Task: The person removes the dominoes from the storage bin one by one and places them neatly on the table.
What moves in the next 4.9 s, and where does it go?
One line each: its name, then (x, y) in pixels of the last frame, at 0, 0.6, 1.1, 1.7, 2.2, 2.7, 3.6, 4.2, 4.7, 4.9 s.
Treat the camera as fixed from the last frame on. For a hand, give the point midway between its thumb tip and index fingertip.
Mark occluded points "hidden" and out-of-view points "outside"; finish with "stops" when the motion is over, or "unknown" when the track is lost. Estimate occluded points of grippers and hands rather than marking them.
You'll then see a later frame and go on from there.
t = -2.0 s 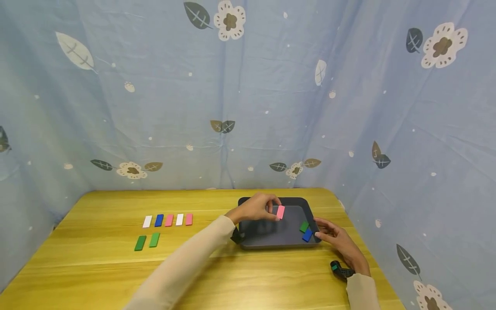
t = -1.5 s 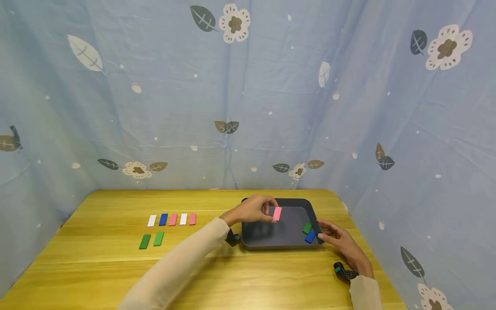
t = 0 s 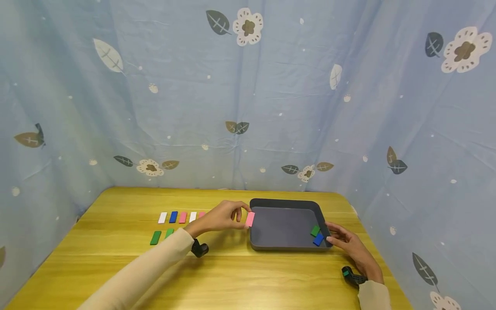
pink domino: (250, 219) (231, 223) (216, 227) (197, 228) (186, 230) (182, 233) stops
left hand: (247, 221) (228, 225) (214, 229) (194, 229) (183, 231) (179, 234) (179, 234) (195, 220) (221, 213) (230, 212)

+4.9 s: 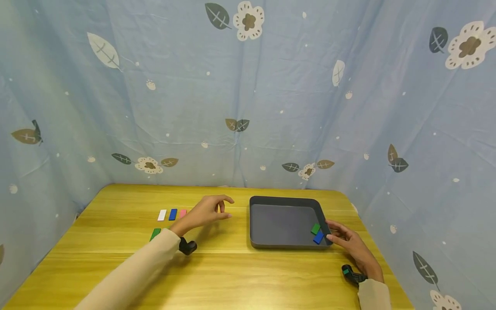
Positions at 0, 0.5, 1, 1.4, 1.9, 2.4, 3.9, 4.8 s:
left hand: (230, 210) (252, 208) (277, 212) (290, 215) (303, 218) (311, 224) (312, 233) (306, 229)

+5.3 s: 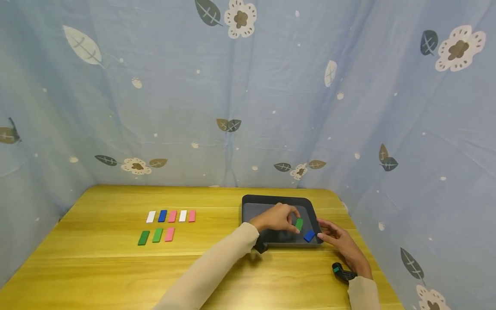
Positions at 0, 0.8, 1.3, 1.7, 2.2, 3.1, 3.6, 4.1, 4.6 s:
green domino: (299, 224) (285, 219) (271, 219) (262, 220) (244, 220) (213, 227) (199, 234) (187, 236) (180, 234)
left hand: (298, 226) (284, 220) (270, 221) (261, 222) (243, 223) (212, 229) (197, 234) (185, 236) (179, 235)

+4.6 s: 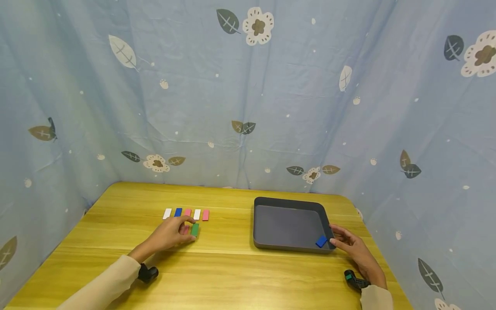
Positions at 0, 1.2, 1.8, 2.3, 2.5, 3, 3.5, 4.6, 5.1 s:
left hand: (193, 231) (196, 225) (224, 216) (249, 215) (260, 216) (281, 220) (299, 225) (317, 240) (318, 243)

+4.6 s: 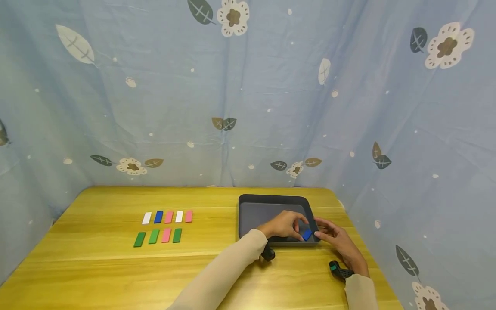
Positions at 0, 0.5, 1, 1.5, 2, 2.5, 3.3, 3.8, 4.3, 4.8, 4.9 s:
blue domino: (307, 234) (306, 234) (306, 235) (307, 235) (306, 231) (305, 228) (294, 225) (282, 225) (263, 225) (247, 228) (244, 230)
left hand: (303, 233) (305, 235) (304, 236) (304, 236) (304, 232) (303, 230) (292, 227) (280, 227) (261, 228) (244, 230) (242, 232)

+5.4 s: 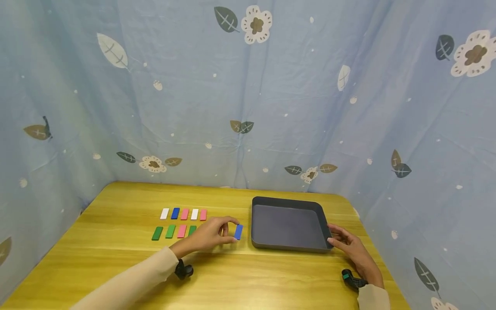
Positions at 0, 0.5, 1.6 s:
blue domino: (239, 232) (220, 232) (203, 232)
left hand: (236, 233) (219, 234) (201, 233)

